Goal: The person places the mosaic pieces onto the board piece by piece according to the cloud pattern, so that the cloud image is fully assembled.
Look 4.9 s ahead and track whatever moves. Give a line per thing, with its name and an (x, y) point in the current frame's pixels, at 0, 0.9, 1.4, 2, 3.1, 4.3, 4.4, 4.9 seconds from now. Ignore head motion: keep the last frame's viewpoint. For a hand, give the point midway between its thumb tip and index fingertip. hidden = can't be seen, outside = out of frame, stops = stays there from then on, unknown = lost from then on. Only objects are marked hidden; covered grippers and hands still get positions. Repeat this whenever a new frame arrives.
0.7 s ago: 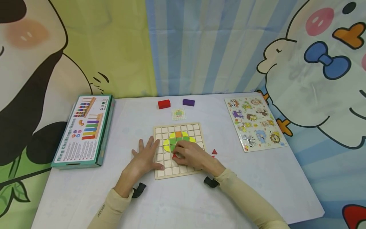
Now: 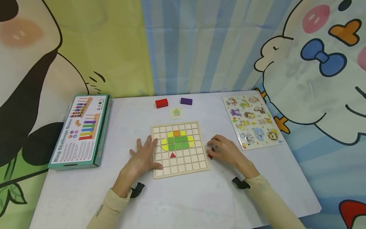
red triangle mosaic piece: (213, 150) (211, 149) (192, 149) (180, 152) stops
red triangle mosaic piece: (210, 156) (210, 156) hidden hidden hidden (210, 156) (210, 155) (203, 151)
right hand: (206, 149) (209, 150) (191, 150) (178, 154) (197, 152) (210, 158) (211, 157) (203, 153)

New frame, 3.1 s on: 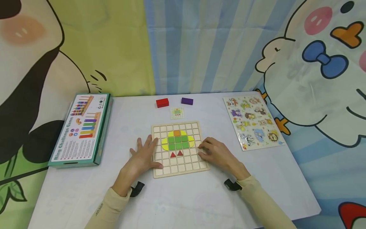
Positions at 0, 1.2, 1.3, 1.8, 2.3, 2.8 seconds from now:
red triangle mosaic piece: hidden (210, 156) (211, 155) (203, 151) (188, 152) (187, 153)
right hand: (198, 152) (211, 158) (211, 158) (203, 153) (187, 153) (185, 154)

